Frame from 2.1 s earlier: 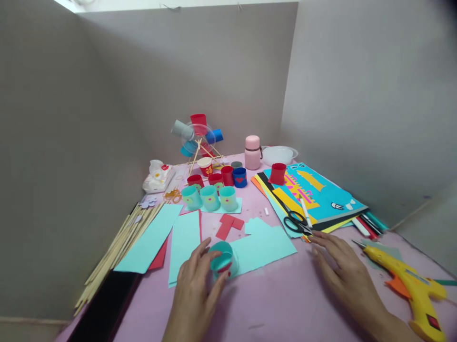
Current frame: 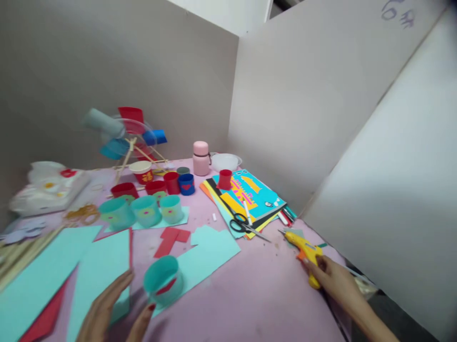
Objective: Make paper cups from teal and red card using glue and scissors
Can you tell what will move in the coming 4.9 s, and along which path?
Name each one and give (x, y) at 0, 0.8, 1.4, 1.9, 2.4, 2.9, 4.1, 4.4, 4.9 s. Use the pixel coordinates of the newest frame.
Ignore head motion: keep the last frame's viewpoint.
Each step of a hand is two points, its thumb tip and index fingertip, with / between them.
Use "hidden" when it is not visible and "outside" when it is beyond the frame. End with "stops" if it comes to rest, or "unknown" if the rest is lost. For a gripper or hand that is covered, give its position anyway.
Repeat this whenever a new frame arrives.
teal paper cup with red decoration: (163, 280) (92, 283) (87, 287) stops
yellow hot glue gun: (307, 252) (280, 246) (209, 273) (195, 275) (194, 276) (191, 277) (192, 281) (194, 287) (200, 294)
right hand: (306, 257)/(317, 273) (281, 263)/(271, 255) (198, 298)/(201, 298) (186, 295)/(192, 288) (185, 295)/(187, 288) (183, 298)/(185, 288) (183, 304)/(185, 291) (186, 310)/(187, 296) (191, 321)/(193, 308)

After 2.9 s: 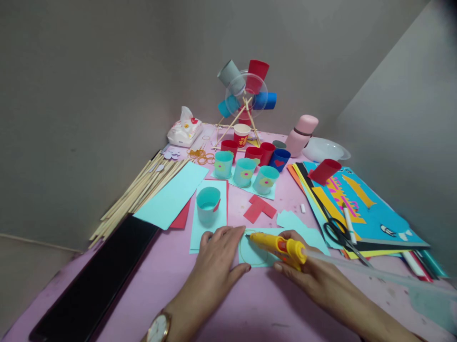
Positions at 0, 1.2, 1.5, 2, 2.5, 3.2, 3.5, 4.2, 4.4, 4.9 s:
yellow hot glue gun: (283, 247) (282, 251) (283, 257) (290, 269) (306, 267) (293, 244) (282, 241) (278, 241) (281, 239) (285, 234)
right hand: (277, 262)/(275, 253) (275, 266)/(273, 254) (278, 274)/(273, 260) (287, 289)/(280, 274) (303, 288)/(293, 273) (288, 259)/(280, 255) (278, 258)/(269, 256) (275, 257)/(266, 253) (276, 254)/(271, 257) (282, 251)/(283, 261)

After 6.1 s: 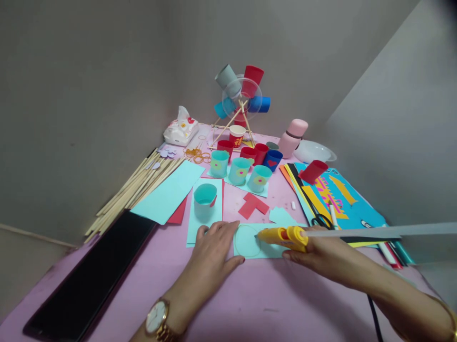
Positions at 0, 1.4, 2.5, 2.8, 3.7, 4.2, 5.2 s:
yellow hot glue gun: (288, 237) (286, 254) (287, 231) (276, 228) (276, 252) (292, 245) (292, 241)
right hand: (287, 251)/(284, 253) (284, 269)/(283, 274) (285, 248)/(276, 242) (274, 245)/(264, 237) (277, 269)/(268, 268) (292, 263)/(279, 254) (290, 257)/(280, 255)

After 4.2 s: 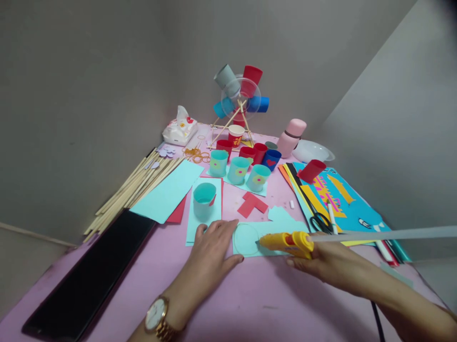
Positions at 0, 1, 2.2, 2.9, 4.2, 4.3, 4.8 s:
teal paper cup with red decoration: (204, 199) (204, 199) (204, 199) (204, 199) (204, 199) (204, 199) (232, 199)
yellow hot glue gun: (291, 243) (291, 239) (271, 226) (290, 242) (298, 240) (304, 238) (316, 245)
left hand: (238, 255)/(242, 224) (239, 255)/(243, 224) (239, 256)/(242, 224) (239, 256)/(242, 225) (240, 251)/(244, 221) (235, 238)/(232, 210) (226, 209)/(226, 207)
right hand: (291, 260)/(278, 253) (289, 255)/(279, 254) (268, 242)/(257, 233) (291, 260)/(278, 252) (286, 257)/(305, 279) (289, 252)/(313, 278) (301, 248)/(305, 273)

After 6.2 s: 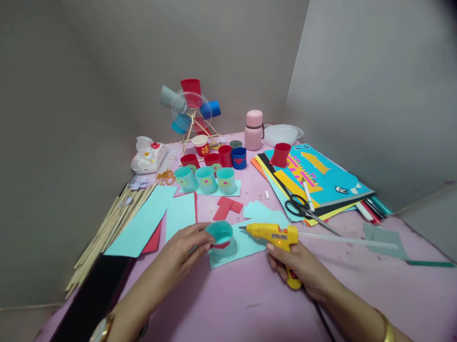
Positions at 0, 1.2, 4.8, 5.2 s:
yellow hot glue gun: (278, 237) (278, 236) hidden (385, 253)
left hand: (212, 244)/(217, 252) (226, 265)/(230, 228) unknown

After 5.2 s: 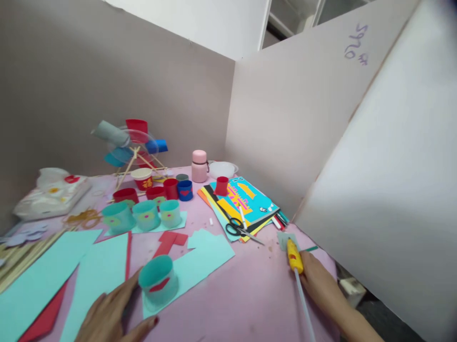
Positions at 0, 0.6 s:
yellow hot glue gun: (293, 255) (291, 266)
left hand: (145, 305)/(143, 273) (153, 322)/(148, 280)
right hand: (298, 269)/(297, 266) (292, 266)/(289, 251)

